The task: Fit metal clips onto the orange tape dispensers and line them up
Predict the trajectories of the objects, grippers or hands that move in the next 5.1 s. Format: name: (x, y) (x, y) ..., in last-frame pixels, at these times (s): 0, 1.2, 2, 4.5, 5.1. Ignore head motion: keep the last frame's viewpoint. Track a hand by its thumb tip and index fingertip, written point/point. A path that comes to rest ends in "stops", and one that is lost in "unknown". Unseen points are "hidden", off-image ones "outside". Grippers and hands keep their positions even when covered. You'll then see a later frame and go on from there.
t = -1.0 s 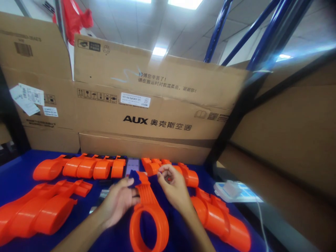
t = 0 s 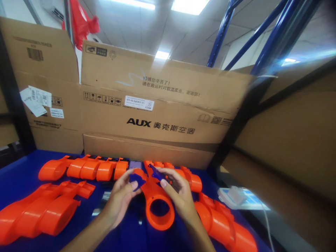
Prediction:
orange tape dispenser: (155, 201) (152, 193) (143, 178) hidden (72, 215)
orange tape dispenser: (62, 211) (62, 211) (62, 211) hidden (60, 198)
blue plastic side plate: (158, 175) (155, 182) (148, 187) hidden hidden
right hand: (161, 179)/(159, 170) (155, 187)/(154, 172) (148, 194)/(148, 175) (162, 177)/(152, 180) (162, 177)/(152, 181)

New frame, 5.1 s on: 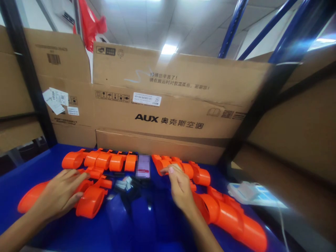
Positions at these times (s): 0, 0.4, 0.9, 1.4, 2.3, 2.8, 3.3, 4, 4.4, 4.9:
orange tape dispenser: (81, 182) (104, 180) (151, 184) (138, 172) (136, 173) (136, 186) (135, 189) (134, 186) (135, 187) (137, 189)
left hand: (86, 190)/(90, 177) (105, 201)/(109, 173) (151, 168)/(156, 160) (138, 165)/(139, 159) (137, 166)/(135, 159) (139, 165)/(139, 174) (138, 166)/(138, 169) (136, 163)/(135, 161) (137, 165)/(136, 162) (138, 166)/(136, 162)
right hand: (170, 168)/(160, 172) (154, 174)/(151, 164) (168, 163)/(162, 160) (153, 205)/(151, 192) (158, 191)/(153, 185) (148, 193)/(145, 190) (151, 189)/(149, 188) (157, 177)/(157, 177) (153, 185)/(158, 187) (155, 182)/(155, 185)

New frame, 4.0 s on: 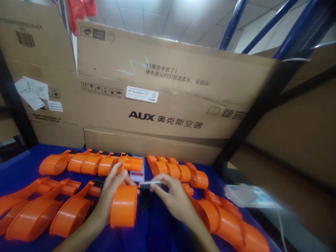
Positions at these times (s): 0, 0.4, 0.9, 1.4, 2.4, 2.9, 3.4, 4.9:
orange tape dispenser: (125, 198) (126, 200) (129, 202) (131, 211) (134, 210) (135, 212) (136, 213) (140, 216)
metal clip: (150, 184) (147, 190) (148, 190) (160, 172) (150, 168) (148, 170) (145, 169) (150, 177)
left hand: (128, 169)/(128, 165) (129, 171)/(129, 166) (130, 173)/(128, 166) (135, 176)/(134, 174) (135, 176)/(136, 173) (138, 177)/(139, 174) (139, 177)/(140, 175) (143, 184)/(142, 176)
right hand: (152, 184)/(153, 184) (147, 192)/(153, 194) (150, 189)/(150, 192) (163, 172)/(161, 174) (161, 174)/(159, 171) (159, 178)/(154, 176) (156, 179)/(151, 173) (156, 184)/(153, 172)

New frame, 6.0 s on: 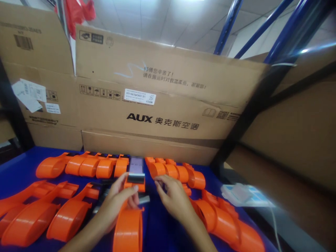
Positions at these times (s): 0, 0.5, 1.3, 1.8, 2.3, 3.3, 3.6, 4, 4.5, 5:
orange tape dispenser: (129, 220) (130, 222) (132, 220) (133, 220) (134, 221) (135, 222) (132, 224) (133, 229) (130, 231) (124, 223)
metal clip: (136, 178) (137, 179) (136, 178) (138, 181) (139, 182) (139, 182) (140, 184) (141, 189) (137, 188) hidden
small blue plastic piece: hidden hidden (164, 184) (149, 190) (149, 191) (148, 191) (149, 192) (150, 200) (145, 197) (127, 179)
left hand: (139, 184)/(137, 180) (139, 185)/(138, 182) (140, 184)/(139, 181) (140, 186)/(139, 181) (141, 188)/(141, 182) (142, 188)/(141, 178) (142, 190)/(139, 173) (148, 204)/(150, 180) (142, 190)/(147, 181) (126, 174)/(138, 170)
right hand: (157, 182)/(153, 181) (154, 196)/(156, 195) (155, 180)/(157, 180) (151, 193)/(153, 199) (151, 191)/(155, 201) (150, 195)/(157, 200) (161, 182)/(156, 174) (153, 184)/(152, 181) (159, 177)/(154, 180) (164, 201)/(159, 192)

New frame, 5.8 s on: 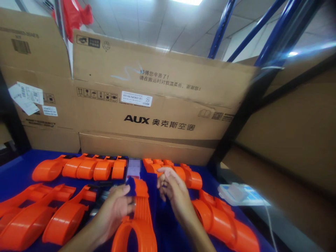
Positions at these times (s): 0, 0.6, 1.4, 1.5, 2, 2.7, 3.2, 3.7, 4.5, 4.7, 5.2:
orange tape dispenser: (136, 225) (148, 213) (151, 201) (151, 200) (131, 187) (134, 185) (148, 184) (144, 186) (139, 188) (138, 186) (133, 181)
metal clip: hidden hidden hidden hidden hidden hidden hidden (150, 155) (143, 160) (141, 160) hidden
blue plastic side plate: (153, 186) (155, 180) (154, 183) (154, 183) (150, 193) (142, 199) (161, 187) (154, 166) hidden hidden hidden
left hand: (133, 185)/(142, 184) (127, 183)/(132, 176) (135, 189)/(130, 172) (135, 190)/(130, 171) (130, 197)/(128, 170) (131, 192)/(122, 182) (138, 205)/(134, 170) (140, 202)/(139, 176) (138, 204)/(137, 173) (135, 199)/(137, 171) (132, 192)/(134, 165)
right hand: (164, 171)/(157, 171) (164, 175)/(158, 170) (155, 188)/(154, 174) (155, 187)/(153, 174) (146, 207)/(150, 175) (141, 212)/(144, 182) (157, 196)/(161, 171) unknown

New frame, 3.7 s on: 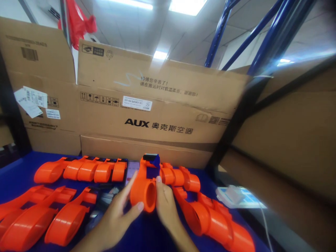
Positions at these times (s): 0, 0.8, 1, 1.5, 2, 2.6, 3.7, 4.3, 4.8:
orange tape dispenser: (144, 188) (139, 190) (137, 188) (133, 183) (141, 174) (154, 176) (152, 173) stops
orange tape dispenser: (150, 165) (150, 165) (150, 165) (153, 174) (169, 166) (180, 164) (140, 183) (131, 189) (123, 194)
metal clip: (150, 157) (143, 162) (141, 162) hidden hidden hidden hidden hidden hidden
metal clip: hidden hidden hidden hidden hidden hidden hidden (138, 205) (145, 192)
left hand: (140, 203)/(139, 178) (137, 206)/(138, 175) (134, 201)/(137, 173) (132, 194)/(135, 167) (140, 186)/(142, 160) (154, 185)/(153, 168) (137, 165)/(137, 162) unknown

